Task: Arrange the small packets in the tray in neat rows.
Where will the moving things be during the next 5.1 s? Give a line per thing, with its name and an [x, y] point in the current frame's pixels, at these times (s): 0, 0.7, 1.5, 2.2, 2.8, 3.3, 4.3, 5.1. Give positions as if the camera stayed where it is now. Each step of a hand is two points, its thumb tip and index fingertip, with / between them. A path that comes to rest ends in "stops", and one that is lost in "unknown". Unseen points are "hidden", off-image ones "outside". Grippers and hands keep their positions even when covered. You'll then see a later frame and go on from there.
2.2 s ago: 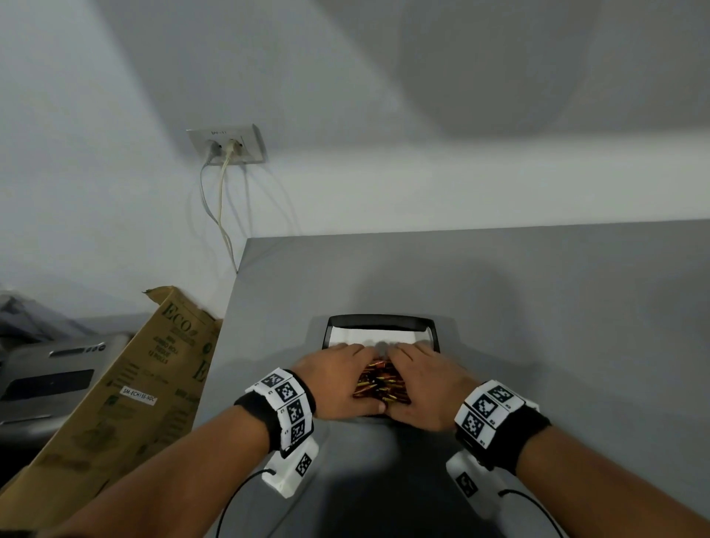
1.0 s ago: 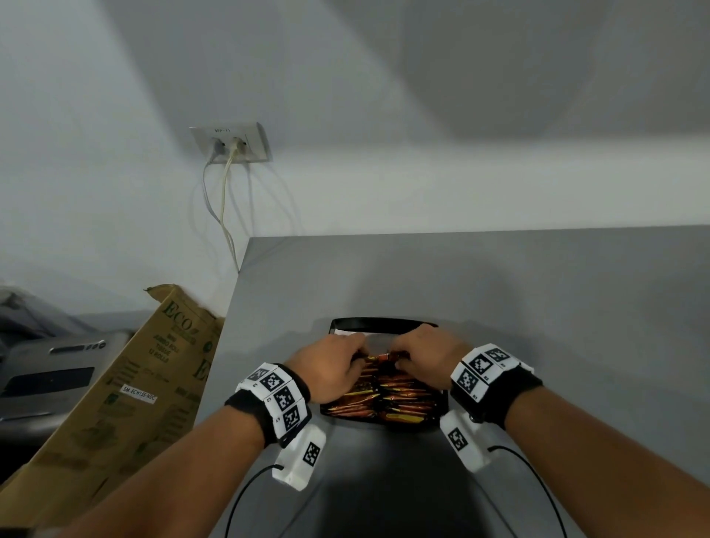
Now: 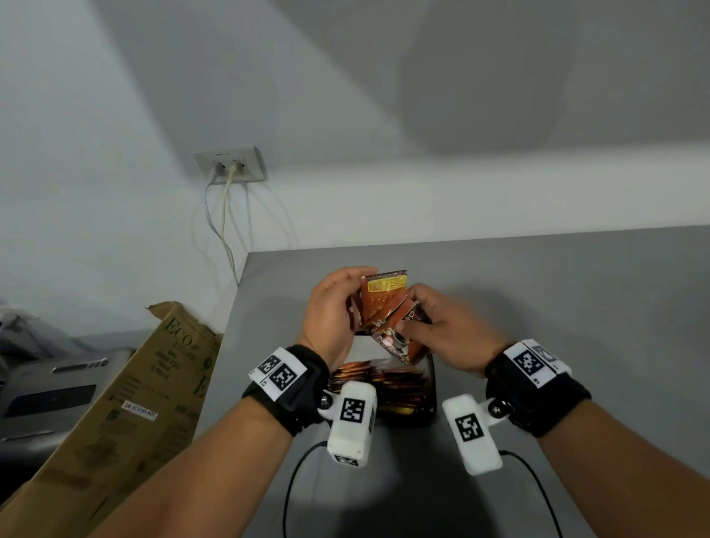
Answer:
bunch of orange coffee packets: [388, 313] [399, 347] [386, 344] [394, 343] [394, 333] [386, 345] [391, 334] [382, 348]
left hand: [359, 276]/[376, 273] [402, 306]/[418, 321] [400, 346]/[390, 312] [376, 357]/[387, 323] [382, 344]/[381, 317] [368, 320]/[379, 334] [364, 296]/[404, 316] [394, 351]/[396, 316]
right hand: [396, 322]/[393, 309] [408, 335]/[395, 316] [398, 341]/[396, 329] [421, 328]/[404, 322] [417, 318]/[400, 313] [413, 329]/[402, 325] [391, 335]/[381, 320] [374, 389]/[364, 311]

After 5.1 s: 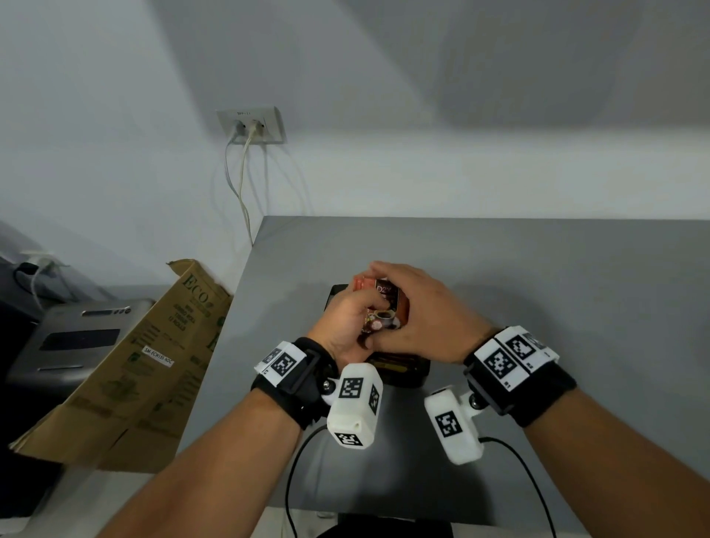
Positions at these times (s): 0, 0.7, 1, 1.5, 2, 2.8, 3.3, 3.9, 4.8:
bunch of orange coffee packets: [380, 304] [330, 298] [330, 298] [338, 298] [335, 278] [299, 295] [300, 296] [303, 298] [319, 301]
orange and black coffee packet: hidden hidden hidden hidden [362, 272] [370, 293] [369, 289] [369, 293] [371, 295]
left hand: [391, 307]/[398, 278] [342, 290]/[337, 275] [340, 292]/[336, 278] [345, 296]/[346, 278] [372, 285]/[352, 266] [317, 298]/[312, 287] [321, 299]/[315, 289] [324, 304]/[317, 292] [322, 304]/[325, 288]
right hand: [369, 338]/[366, 268] [423, 286]/[412, 285] [426, 286]/[417, 286] [426, 288]/[416, 286] [377, 271]/[373, 267] [393, 285]/[389, 292] [395, 280]/[385, 283] [391, 284]/[382, 289] [380, 266]/[375, 264]

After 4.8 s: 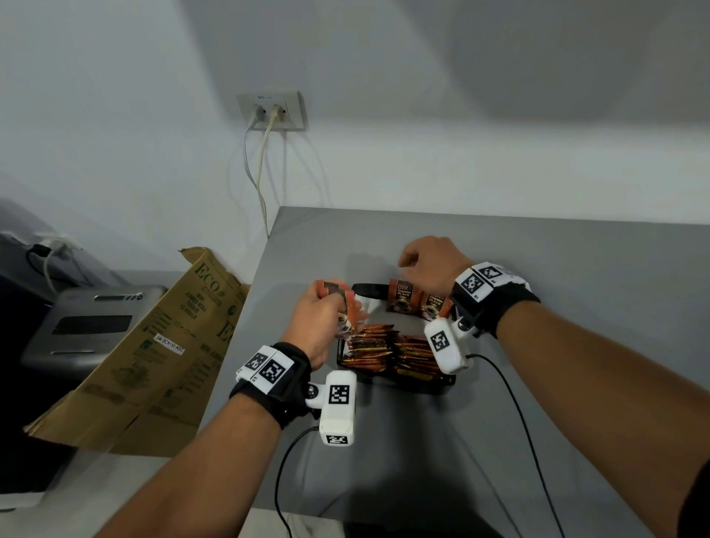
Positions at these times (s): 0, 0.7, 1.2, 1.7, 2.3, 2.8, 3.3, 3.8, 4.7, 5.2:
bunch of orange coffee packets: [342, 303] [315, 285] [318, 288] [327, 288] [315, 285] [310, 294] [329, 299] [371, 280] hidden hidden
left hand: [345, 306]/[348, 288] [333, 288]/[329, 281] [334, 294]/[330, 285] [333, 300]/[336, 284] [330, 290]/[331, 277] [322, 301]/[328, 290] [329, 306]/[337, 292] [366, 291]/[355, 275] [346, 301]/[344, 292] [352, 305]/[352, 296]
right hand: [407, 267]/[400, 264] [390, 282]/[383, 287] [383, 282]/[384, 287] [387, 280]/[386, 285] [390, 287]/[387, 280] [385, 290]/[384, 287] [385, 289]/[388, 281] [386, 283]/[384, 274] [417, 296]/[417, 288] [445, 309]/[446, 297]

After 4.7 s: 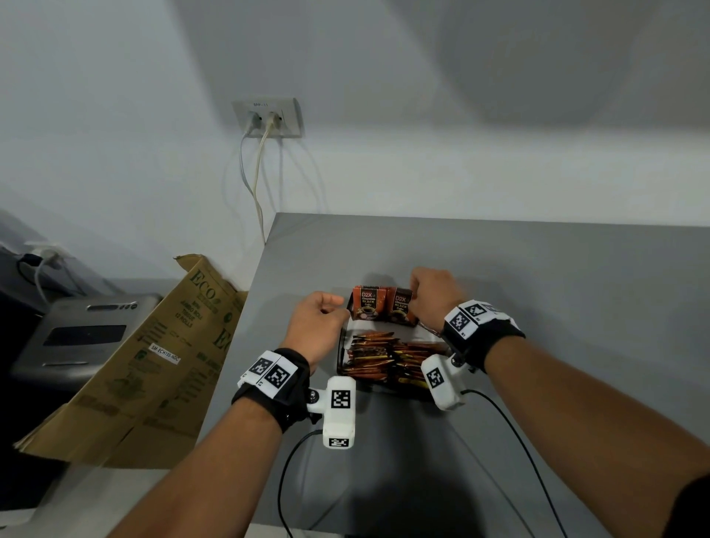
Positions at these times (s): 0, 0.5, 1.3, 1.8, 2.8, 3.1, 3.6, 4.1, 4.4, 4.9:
orange and black coffee packet: [433, 315] [436, 312] hidden hidden [441, 297] [441, 297] [441, 297] hidden hidden hidden
bunch of orange coffee packets: hidden hidden hidden hidden [379, 327] [376, 313] [353, 321] [346, 320] [349, 323] [371, 312]
left hand: [345, 309]/[344, 300] [352, 313]/[351, 304] [355, 316]/[357, 308] [351, 315]/[354, 309] [377, 334]/[378, 315] [368, 310]/[373, 306] [332, 312]/[347, 304] [352, 322]/[345, 307] [356, 321]/[356, 305] [367, 284]/[370, 290]
right hand: [417, 302]/[416, 294] [445, 315]/[446, 303] [418, 316]/[418, 321] [416, 323]/[412, 327] [414, 338]/[414, 337] [406, 336]/[409, 332] [401, 331]/[407, 337] [410, 325]/[402, 324] [413, 326]/[405, 324] [415, 283]/[406, 280]

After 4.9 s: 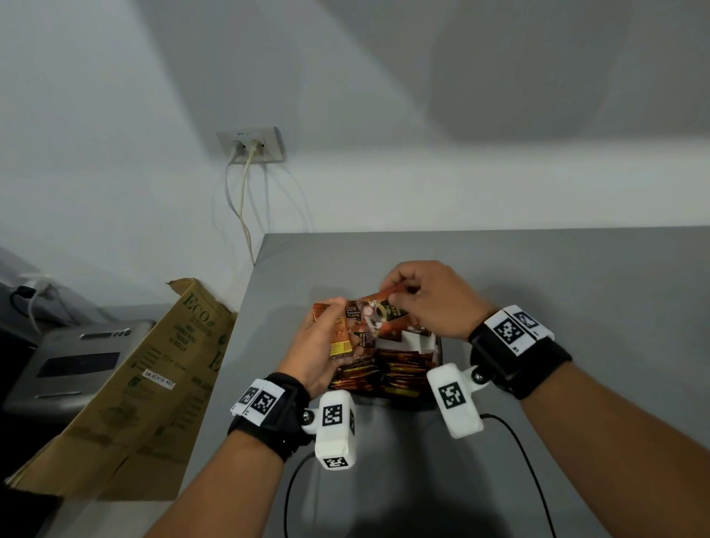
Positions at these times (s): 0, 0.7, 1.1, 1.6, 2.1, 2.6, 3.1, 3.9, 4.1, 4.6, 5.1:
bunch of orange coffee packets: [353, 325] [361, 320] [365, 315] [380, 310] [386, 309] [391, 304] [392, 303] [392, 307] [398, 305] [397, 310] [374, 314]
left hand: [348, 298]/[352, 304] [374, 324]/[379, 300] [381, 317]/[379, 290] [367, 311]/[370, 297] [369, 299]/[383, 289] [384, 313]/[374, 286] [381, 309]/[382, 284] [387, 314]/[381, 305] [372, 316]/[372, 301] [364, 312]/[369, 286] [389, 308]/[392, 295]
right hand: [393, 295]/[384, 292] [351, 357]/[350, 284] [396, 310]/[385, 303] [407, 298]/[402, 289] [407, 303]/[395, 296] [421, 295]/[411, 283] [417, 292]/[401, 285] [416, 298]/[399, 290] [428, 291]/[411, 282] [430, 302]/[406, 291] [376, 328]/[384, 273]

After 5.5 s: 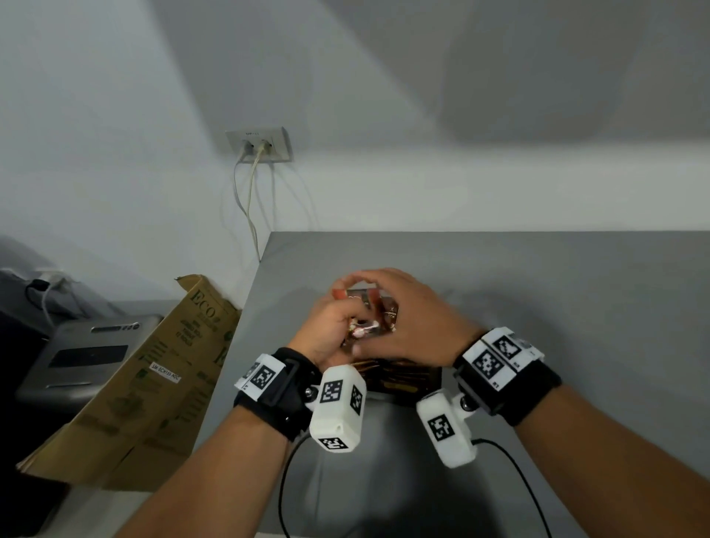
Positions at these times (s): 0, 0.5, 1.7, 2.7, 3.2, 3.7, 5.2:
bunch of orange coffee packets: [367, 311] [316, 338] [320, 336] [348, 317] [352, 309] [343, 317] [344, 318]
orange and black coffee packet: hidden [353, 336] hidden hidden [390, 318] stops
orange and black coffee packet: hidden hidden hidden hidden [427, 311] [419, 318] [418, 322]
left hand: [373, 318]/[373, 282] [319, 343]/[326, 318] [326, 352]/[337, 330] [353, 331]/[356, 301] [365, 316]/[365, 298] [360, 323]/[359, 308] [362, 323]/[359, 309]
right hand: [355, 340]/[353, 278] [378, 331]/[365, 330] [367, 349]/[357, 339] [373, 318]/[369, 295] [446, 307]/[440, 302] [437, 313]/[429, 309] [434, 313]/[428, 312]

